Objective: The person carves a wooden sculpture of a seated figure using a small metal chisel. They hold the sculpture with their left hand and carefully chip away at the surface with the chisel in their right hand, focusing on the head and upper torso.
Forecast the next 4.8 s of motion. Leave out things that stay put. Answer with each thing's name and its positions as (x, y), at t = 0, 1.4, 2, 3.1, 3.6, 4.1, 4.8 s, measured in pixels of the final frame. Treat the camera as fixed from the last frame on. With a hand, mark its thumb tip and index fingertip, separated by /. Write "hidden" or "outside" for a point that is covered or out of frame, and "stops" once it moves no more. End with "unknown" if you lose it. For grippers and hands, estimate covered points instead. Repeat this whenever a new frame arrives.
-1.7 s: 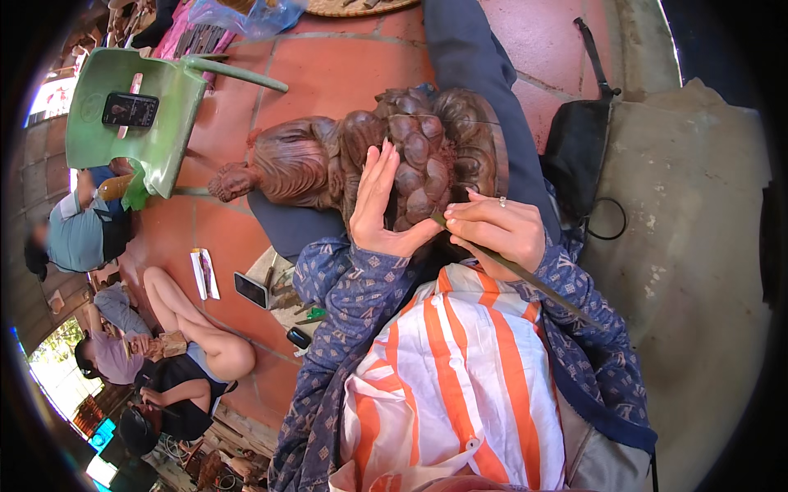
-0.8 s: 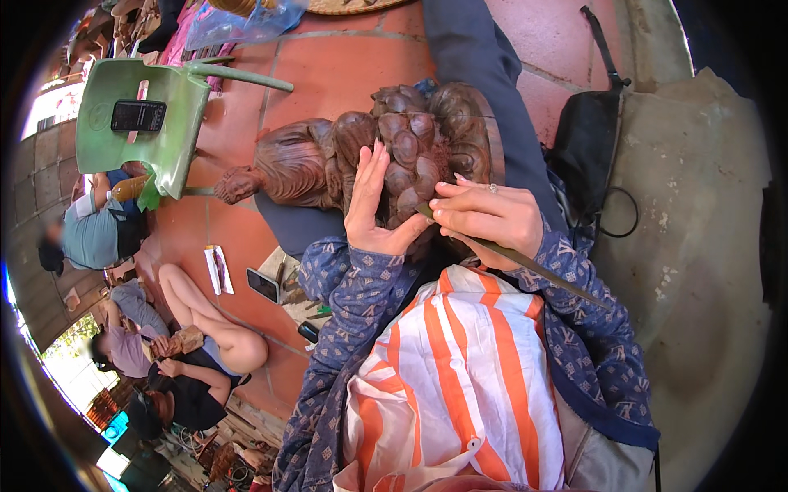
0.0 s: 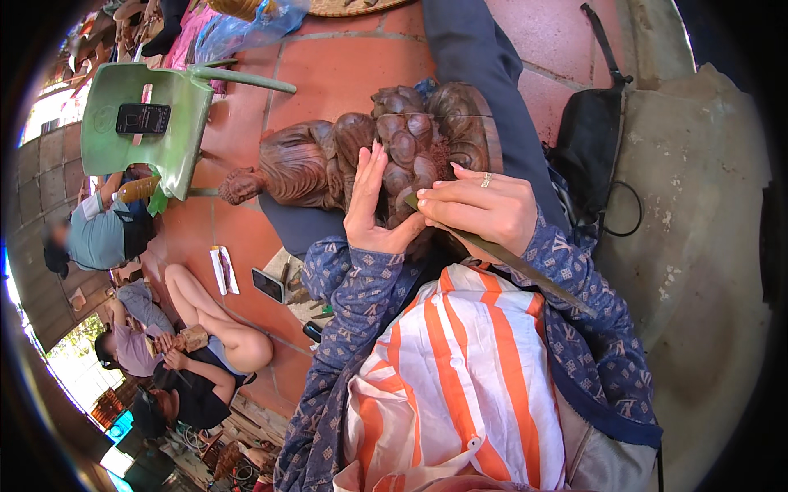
long flat metal chisel: (500, 252) (511, 229) (520, 207) (520, 197) (530, 185) (528, 184) (523, 167)
left hand: (429, 209)/(383, 151) (440, 214)/(374, 143) (453, 208)/(384, 148) (443, 212)/(382, 150) (448, 200)/(388, 150) (449, 207)/(392, 153) (433, 196)/(391, 153)
right hand: (438, 221)/(431, 206) (459, 216)/(464, 206) (462, 212)/(462, 209) (455, 206)/(453, 200) (460, 194)/(457, 186) (460, 193)/(458, 187) (461, 175)/(461, 169)

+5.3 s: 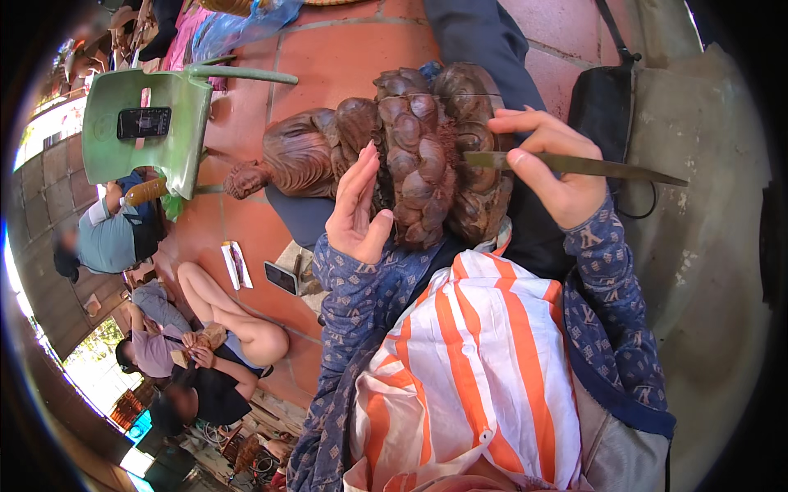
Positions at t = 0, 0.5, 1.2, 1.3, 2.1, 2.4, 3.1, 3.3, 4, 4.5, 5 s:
long flat metal chisel: (574, 165) (529, 180) (533, 130) (534, 135) (520, 141) (526, 139) (533, 170) (534, 143) (532, 136) (528, 155) (528, 121)
left hand: (387, 213)/(371, 155) (445, 205)/(384, 135) unknown
right hand: (513, 156)/(517, 159) (458, 184)/(462, 177) (451, 171)/(457, 162) (451, 173)/(455, 162) (458, 168)/(460, 163) (461, 167)/(460, 163) (455, 189)/(457, 180) (458, 172)/(460, 164) (455, 172)/(459, 165) (451, 183)/(453, 169) (449, 166)/(454, 157)

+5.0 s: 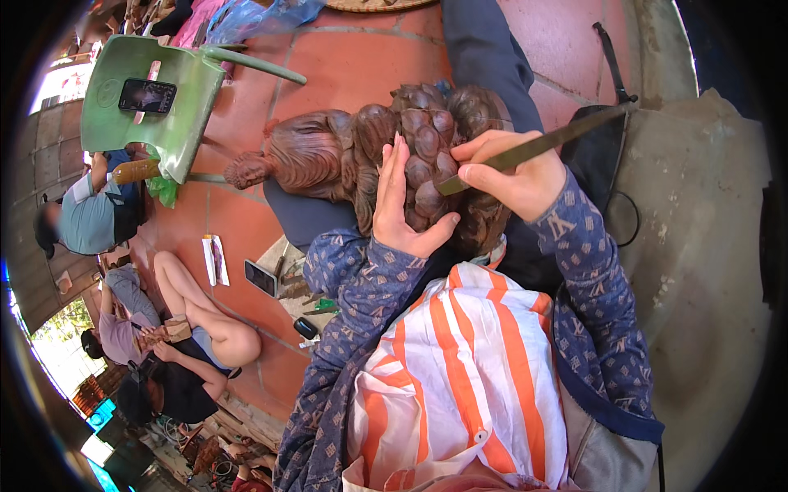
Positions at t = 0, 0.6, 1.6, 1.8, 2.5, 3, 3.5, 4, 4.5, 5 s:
dark wooden seated Buddha sculpture: (376, 155) hidden (375, 153) (378, 153) (403, 153) (402, 149) (407, 145) stops
long flat metal chisel: (537, 146) (529, 144) (534, 163) (544, 174) (522, 242) (530, 217) (526, 232) (526, 225) (531, 210) (529, 214)
right hand: (460, 179)/(464, 172) (455, 179)/(459, 172) (460, 187)/(463, 178) (477, 182)/(477, 177) (484, 238)/(488, 226) (490, 219)/(496, 210) (486, 235)/(486, 223) (488, 229)/(488, 219) (494, 214)/(495, 207) (490, 222)/(490, 214)

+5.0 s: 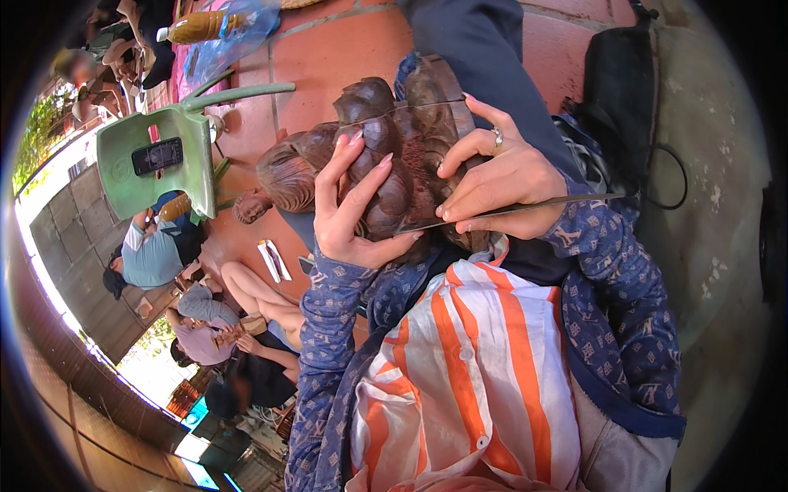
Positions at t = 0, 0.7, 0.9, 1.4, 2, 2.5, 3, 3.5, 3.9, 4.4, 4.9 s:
long flat metal chisel: (510, 210) (512, 201) (511, 185) (517, 189) (509, 190) (517, 225) (516, 225) (510, 209) (520, 212) (528, 199) (517, 198)
right hand: (461, 228)/(459, 220) (462, 222)/(460, 216) (466, 211)/(460, 204) (474, 215)/(468, 206) (462, 218)/(455, 210) (471, 229)/(467, 220) (460, 223)/(457, 217) (463, 219)/(458, 211) (460, 223)/(455, 215) (463, 213)/(459, 204) (469, 209)/(461, 202)

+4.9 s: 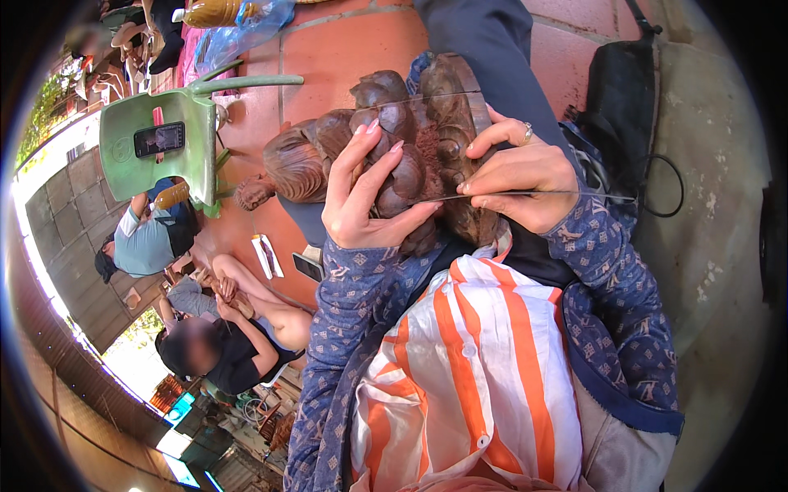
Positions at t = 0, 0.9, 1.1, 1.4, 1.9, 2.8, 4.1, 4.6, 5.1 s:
long flat metal chisel: (523, 192) (520, 212) (522, 204) (519, 208) (520, 202) (501, 200) (525, 182) (474, 204) (508, 226)
left hand: (431, 198)/(402, 147) (435, 206)/(397, 141) (431, 200)/(394, 143) (432, 196)/(399, 146) (434, 200)/(397, 142) (429, 218)/(367, 170) (442, 212)/(381, 169) (443, 211)/(382, 170) (449, 210)/(388, 168)
right hand: (477, 202)/(471, 193) (485, 223)/(481, 207) (480, 211)/(476, 199) (486, 220)/(482, 206) (480, 205)/(478, 195) (466, 192)/(466, 181) (433, 190)/(435, 178) (438, 204)/(424, 193) (440, 200)/(436, 191)

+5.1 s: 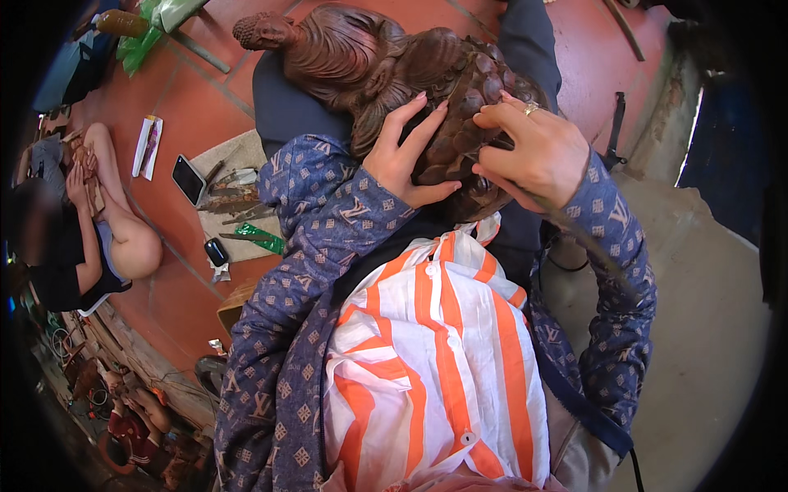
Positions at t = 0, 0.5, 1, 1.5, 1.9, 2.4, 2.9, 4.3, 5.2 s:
dark wooden seated Buddha sculpture: (406, 93) (406, 89) (405, 92) (410, 83) (409, 82) (424, 86) (413, 88) (406, 88) hidden
long flat metal chisel: (554, 218) (542, 158) (545, 177) (568, 150) (575, 140) (634, 152) (596, 177) (562, 163) (574, 153)
right hand: (489, 166)/(498, 155) (500, 153)/(501, 140) (487, 161)/(496, 151) (484, 148)/(491, 138) (486, 144)/(489, 137) (592, 113)/(577, 108) (575, 135)/(553, 133) (479, 159)/(486, 145) (495, 154)/(496, 145)

